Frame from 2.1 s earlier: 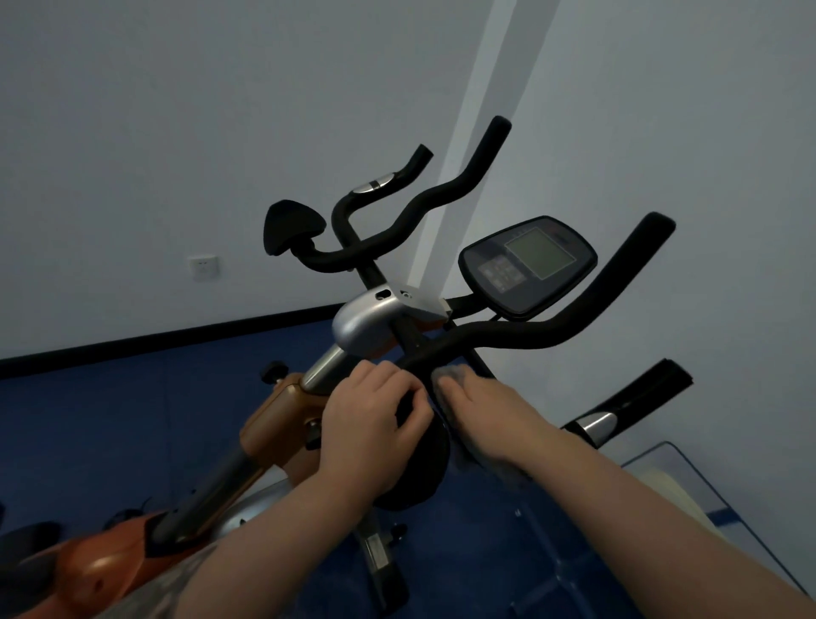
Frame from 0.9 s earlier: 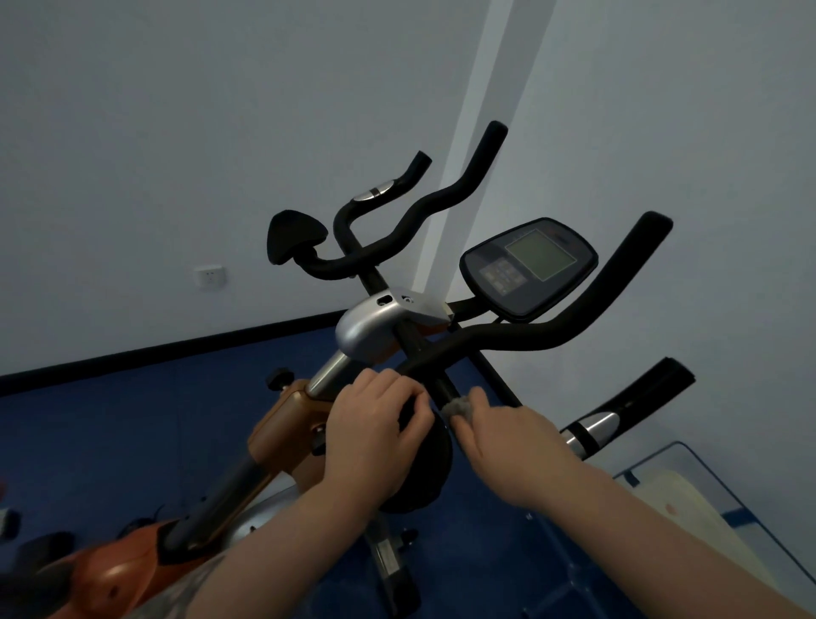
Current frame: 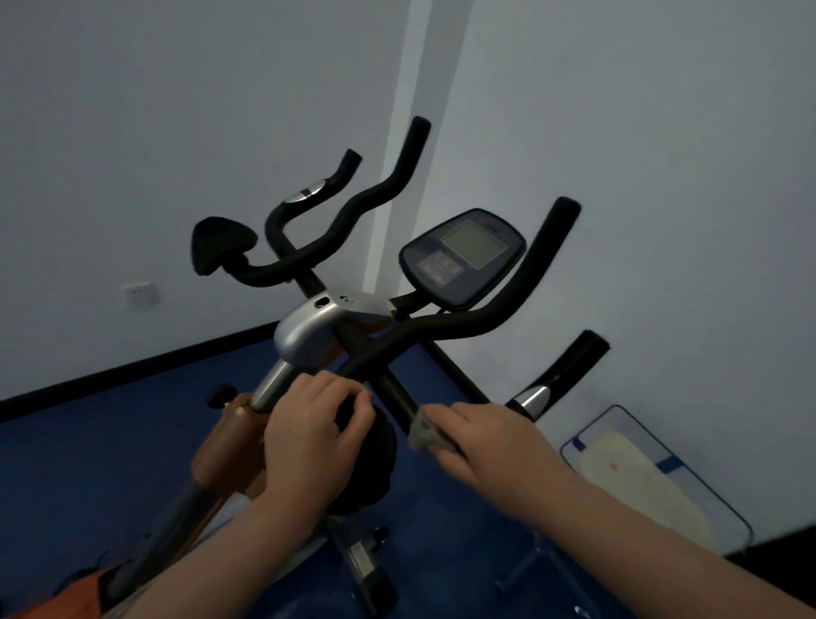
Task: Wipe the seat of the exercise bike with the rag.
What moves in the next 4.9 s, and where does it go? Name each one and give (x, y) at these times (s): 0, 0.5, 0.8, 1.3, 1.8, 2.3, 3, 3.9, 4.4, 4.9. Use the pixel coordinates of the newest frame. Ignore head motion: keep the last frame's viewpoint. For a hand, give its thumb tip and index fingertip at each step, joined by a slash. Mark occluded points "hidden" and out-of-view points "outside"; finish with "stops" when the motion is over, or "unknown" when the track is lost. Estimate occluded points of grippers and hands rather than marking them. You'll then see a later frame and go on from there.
gray rag: (427, 433) (443, 434) (440, 345) (356, 332) (354, 332) (356, 334) (334, 330) (423, 303) (450, 308) (510, 251)
left hand: (363, 393)/(366, 400) (349, 385)/(354, 377) (344, 379)/(353, 367) (351, 386)/(361, 387) (350, 386)/(357, 398) (349, 388)/(355, 399) (348, 385)/(353, 397) (348, 377)/(355, 374) (384, 354)/(384, 325) (393, 364)/(393, 326)
right hand: (432, 442)/(426, 413) (440, 442)/(447, 442) (438, 336)/(425, 318) (343, 338)/(347, 337) (351, 347)/(354, 331) (355, 354)/(355, 340) (324, 343)/(327, 330) (429, 310)/(418, 295) (442, 309)/(440, 290) (507, 250)/(504, 232)

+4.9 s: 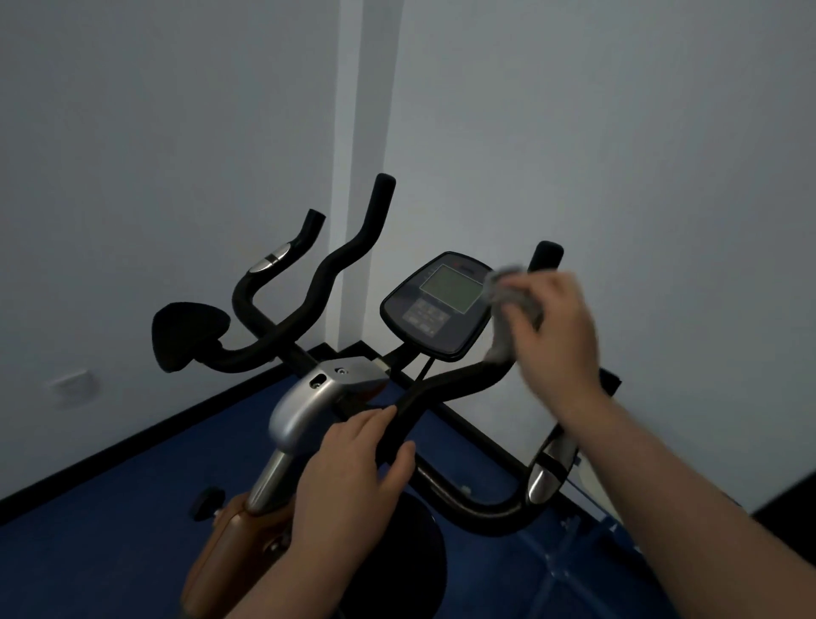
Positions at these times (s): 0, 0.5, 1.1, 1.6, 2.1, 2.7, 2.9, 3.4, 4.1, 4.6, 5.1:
gray rag: (507, 303) (544, 276) (520, 304) (499, 349) (444, 374) (384, 420) (436, 409) (442, 472) (563, 408) (557, 444) (558, 318)
left hand: (414, 442)/(402, 397) (416, 442)/(401, 396) (414, 442)/(401, 398) (399, 445)/(395, 419) (369, 485)/(363, 449) (360, 490)/(354, 461) (362, 477)/(369, 456) (378, 471)/(392, 458) (449, 443)/(469, 437) (454, 447)/(470, 433) (441, 445)/(455, 430)
right hand: (505, 302)/(499, 285) (550, 262)/(550, 246) (521, 317)/(513, 300) (501, 355)/(491, 322) (456, 378)/(435, 347) (397, 440)/(365, 424) (439, 414)/(412, 401) (436, 477)/(415, 474) (554, 460)/(531, 439) (526, 493)/(505, 459) (569, 294)/(591, 273)

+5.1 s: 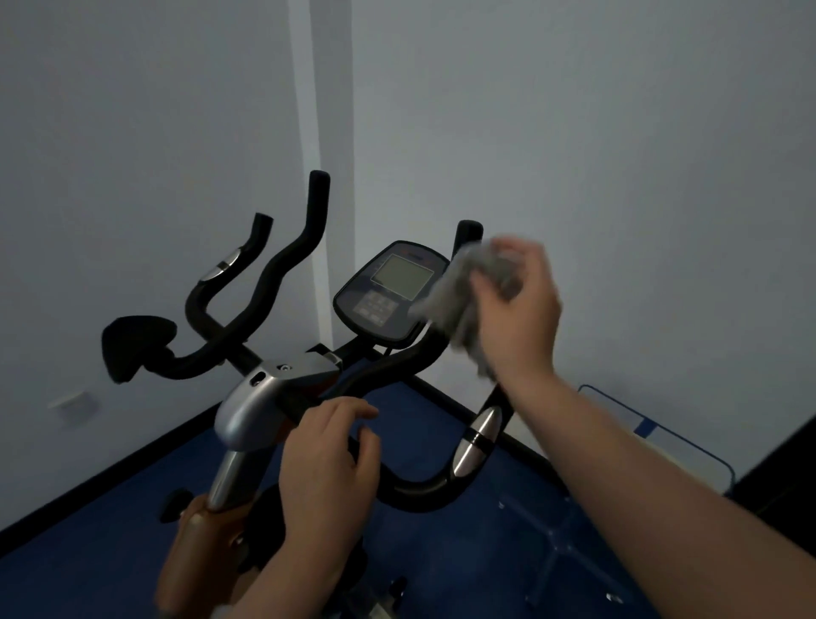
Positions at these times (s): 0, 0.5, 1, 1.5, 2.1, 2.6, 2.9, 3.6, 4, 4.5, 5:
gray rag: (464, 296) (467, 277) (468, 271) (453, 301) (458, 294) (426, 350) (436, 325) (367, 362) (358, 365) (367, 462) (374, 461)
left hand: (364, 431)/(375, 415) (367, 436)/(379, 423) (374, 437)/(383, 427) (369, 433)/(379, 428) (372, 434)/(380, 426) (350, 434)/(366, 430) (312, 470)/(328, 458) (307, 470)/(320, 462) (307, 471)/(320, 464) stops
right hand: (473, 271)/(488, 248) (487, 271)/(499, 248) (478, 264)/(490, 241) (439, 295)/(442, 289) (453, 298)/(457, 286) (416, 348)/(418, 339) (428, 316)/(443, 283) (353, 378)/(342, 365) (352, 366)/(351, 344) (367, 489)/(350, 469) (362, 483)/(355, 465)

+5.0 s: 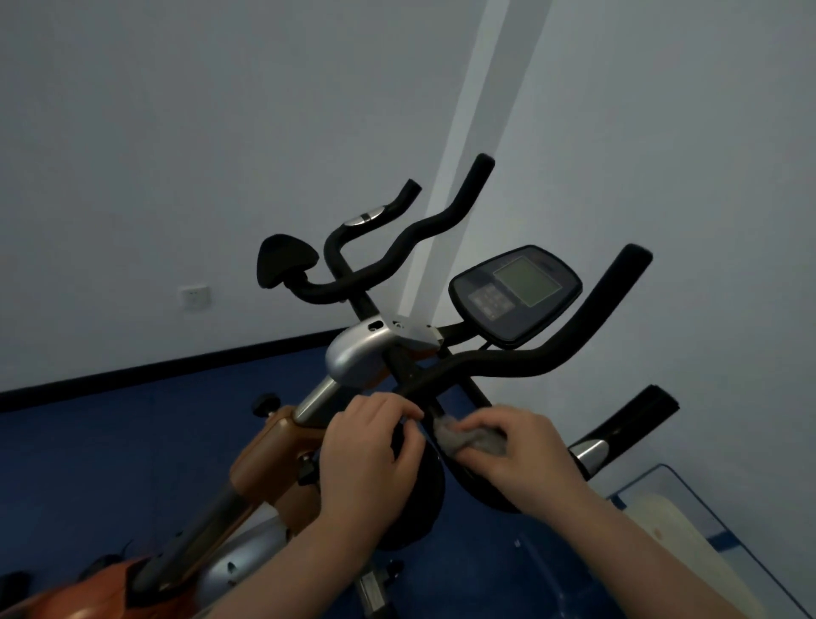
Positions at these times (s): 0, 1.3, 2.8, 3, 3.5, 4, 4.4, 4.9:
gray rag: (467, 439) (416, 340) (396, 360) (432, 368) (452, 418) (432, 421) (427, 431) (425, 420)
left hand: (409, 420)/(418, 421) (407, 418)/(409, 416) (406, 422)/(411, 419) (404, 419)/(406, 417) (398, 417)/(396, 408) (361, 434)/(358, 420) (360, 435)/(366, 423) (383, 417)/(398, 392)
right hand: (449, 453)/(448, 435) (408, 351)/(403, 337) (397, 368)/(397, 365) (429, 393)/(426, 390) (443, 424)/(444, 421) (419, 422)/(422, 422) (418, 426)/(425, 432) (409, 426)/(417, 409)

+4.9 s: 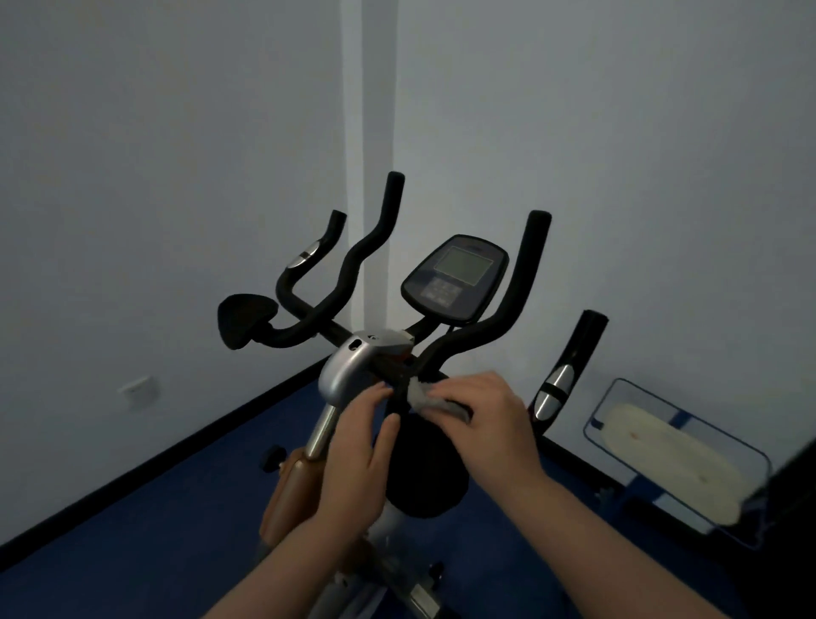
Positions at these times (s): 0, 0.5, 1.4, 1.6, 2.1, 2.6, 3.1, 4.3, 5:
gray rag: (432, 402) (428, 426) (432, 438) (434, 437) (420, 462) (440, 434) (426, 467) (417, 479) (424, 453)
left hand: (397, 414)/(401, 389) (391, 414)/(408, 384) (397, 400)/(421, 377) stops
right hand: (422, 411)/(423, 396) (429, 434)/(428, 407) (424, 453)/(421, 430) (421, 490)/(413, 469) (400, 474)/(408, 474) (438, 451)/(435, 436) (422, 506)/(409, 484) (415, 511)/(402, 492) (415, 445)/(417, 427)

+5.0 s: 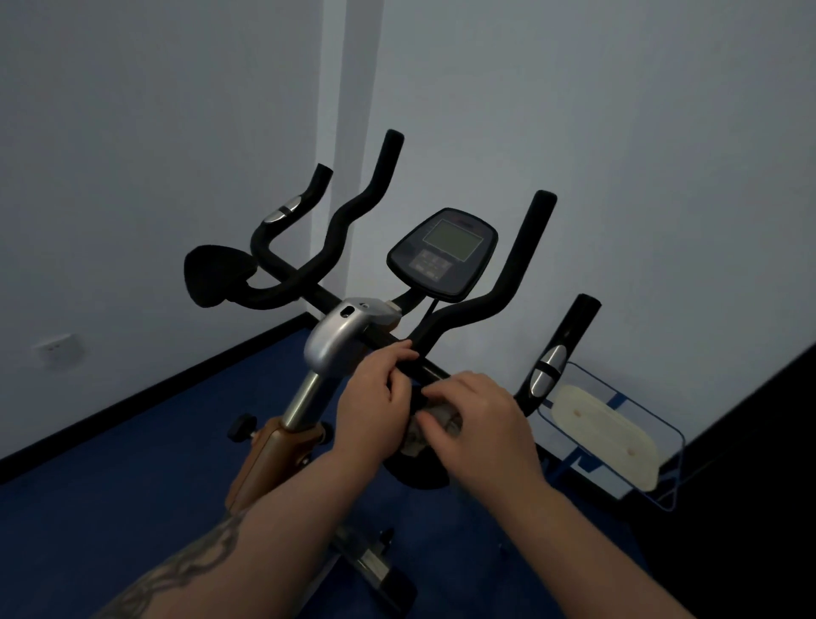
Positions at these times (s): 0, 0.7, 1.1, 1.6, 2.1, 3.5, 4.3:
gray rag: (430, 426) (427, 450) (424, 436) (415, 465) (426, 446) (443, 412) (443, 421)
right hand: (420, 417)/(422, 400) (408, 467)/(412, 452) (418, 442)/(414, 432) (413, 477)/(407, 471) (423, 452)/(414, 447) (432, 400)/(438, 390) (437, 418)/(443, 404)

